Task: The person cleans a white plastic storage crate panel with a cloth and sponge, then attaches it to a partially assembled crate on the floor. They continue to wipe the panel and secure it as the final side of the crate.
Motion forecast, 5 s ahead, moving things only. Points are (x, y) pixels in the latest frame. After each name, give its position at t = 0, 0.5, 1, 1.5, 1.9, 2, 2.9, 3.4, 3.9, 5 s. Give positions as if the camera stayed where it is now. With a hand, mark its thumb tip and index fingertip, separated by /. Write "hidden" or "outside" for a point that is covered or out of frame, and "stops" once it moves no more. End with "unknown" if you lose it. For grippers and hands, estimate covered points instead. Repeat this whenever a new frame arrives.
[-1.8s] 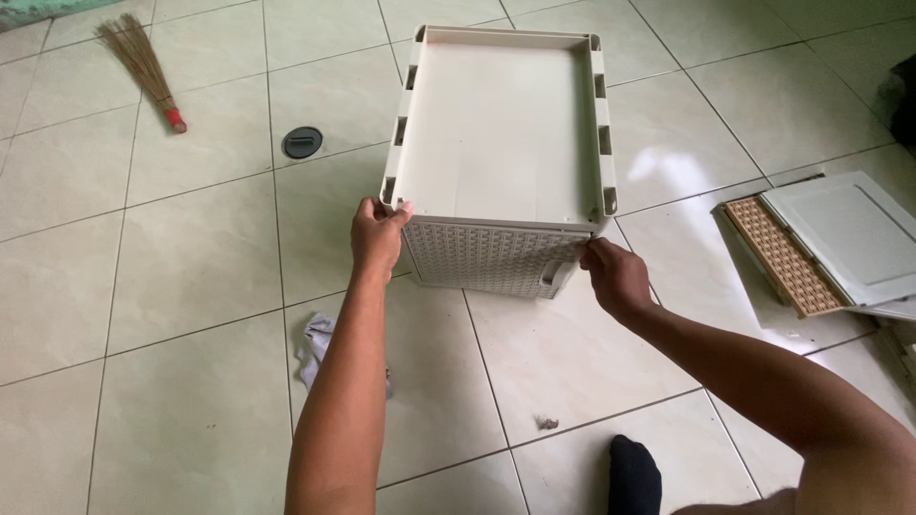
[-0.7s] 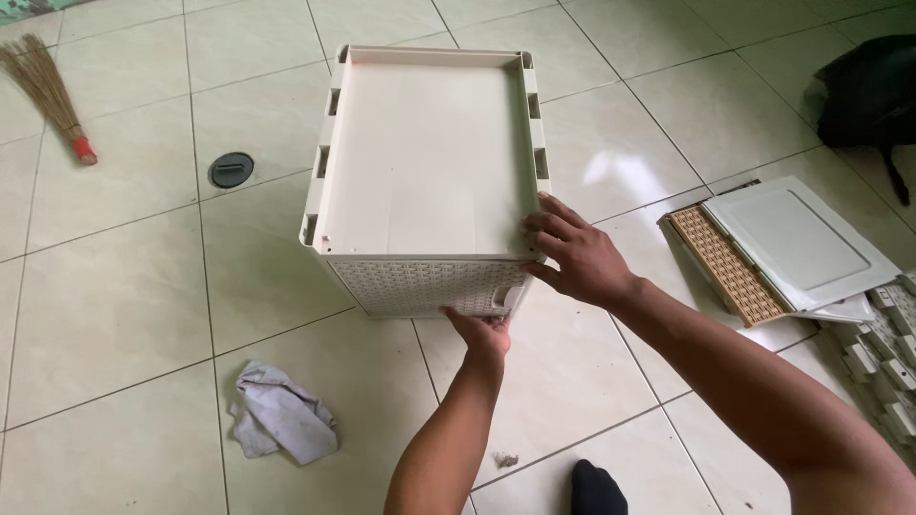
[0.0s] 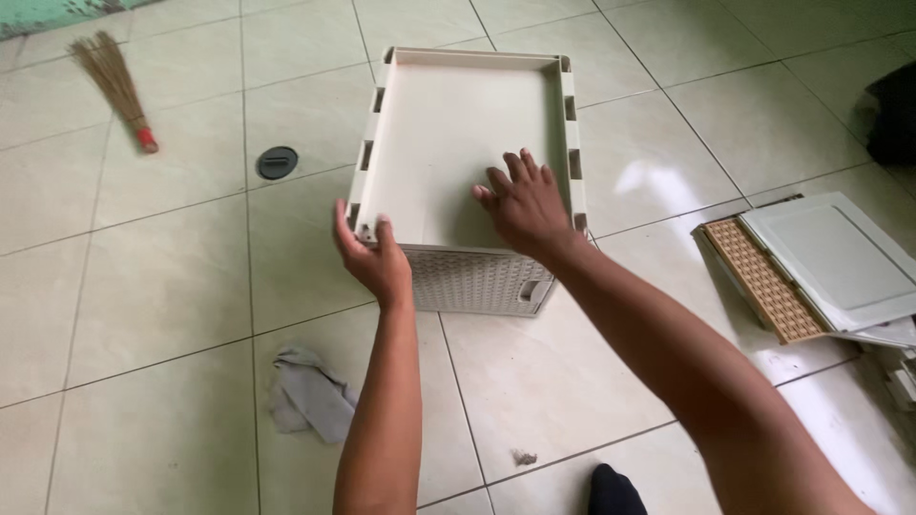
white plastic storage crate: (467, 175) (462, 171) (471, 189) (472, 177) (453, 201) (453, 203) (444, 204) (443, 202) (456, 213) (458, 191)
left hand: (378, 221)/(338, 207) (386, 230)/(343, 215) (370, 187)/(375, 188) (412, 227)/(388, 213) (521, 264)/(442, 278) (523, 266)/(445, 283) (319, 192)/(284, 173) (342, 192)/(298, 174) (342, 189)/(298, 171) (405, 226)/(358, 186)
right hand: (479, 186)/(494, 174) (476, 184)/(486, 158) (596, 190)/(611, 205) (575, 180)/(582, 164) (578, 139)/(579, 126) (578, 138)/(583, 126) (475, 217)/(504, 188) (445, 234)/(462, 201) (438, 236)/(448, 185) (582, 219)/(596, 186)

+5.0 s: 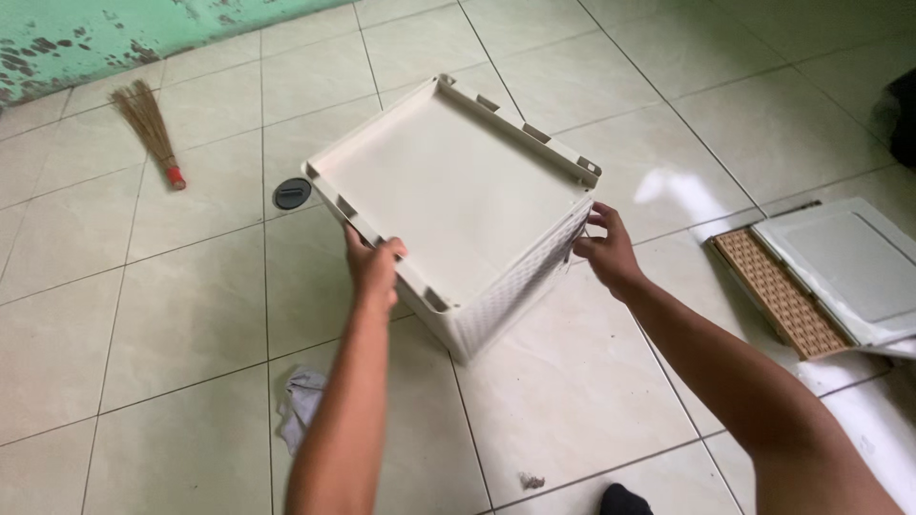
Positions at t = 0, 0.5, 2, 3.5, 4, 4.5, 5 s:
white plastic storage crate: (451, 215) (449, 214) (449, 184) (450, 194) (458, 208) (452, 194) (468, 199)
left hand: (399, 250)/(356, 214) (407, 241)/(362, 206) (427, 262)/(358, 222) (391, 261)/(355, 231) (371, 254)/(339, 220) (380, 216)/(295, 241) (462, 252)/(393, 265)
right hand: (576, 237)/(591, 203) (536, 268)/(561, 220) (543, 278)/(565, 237) (545, 295)/(553, 264) (547, 311)/(552, 290) (580, 195)/(578, 195) (566, 116)/(575, 117)

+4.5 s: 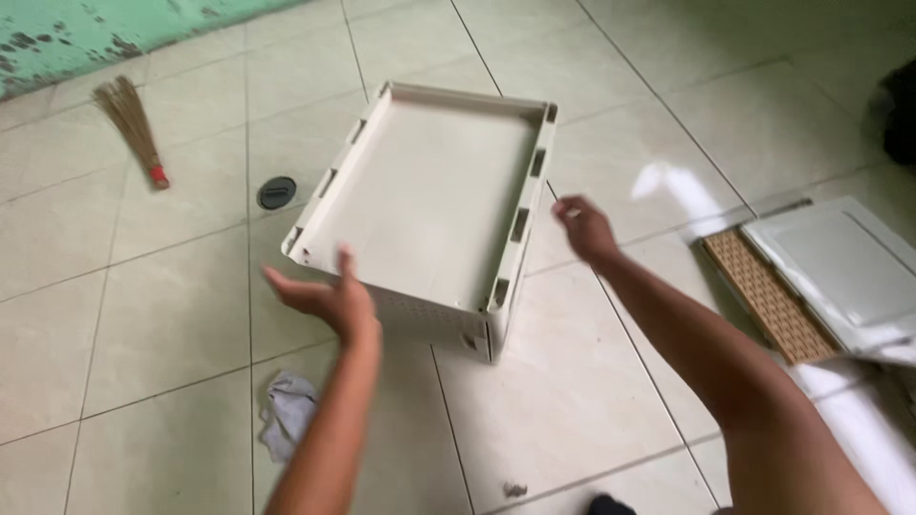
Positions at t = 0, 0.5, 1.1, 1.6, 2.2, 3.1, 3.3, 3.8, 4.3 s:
white plastic storage crate: (425, 215) (443, 218) (467, 218) (421, 254) (421, 234) (413, 229) (416, 243) (424, 249) (441, 243)
left hand: (347, 241)/(261, 268) (434, 273)/(367, 286) (367, 230)/(360, 200) (342, 240)/(320, 205) (533, 243)/(517, 212) (553, 239)/(514, 205) (443, 222)/(412, 194) (328, 253)/(328, 232) (376, 303)/(346, 276)
right hand: (558, 211)/(558, 211) (542, 132)/(555, 131) (566, 225)/(604, 217) (501, 297)/(538, 300) (527, 239)/(525, 251) (520, 160)/(539, 131) (550, 212)/(558, 206) (514, 297)/(547, 301) (563, 214)/(567, 218)

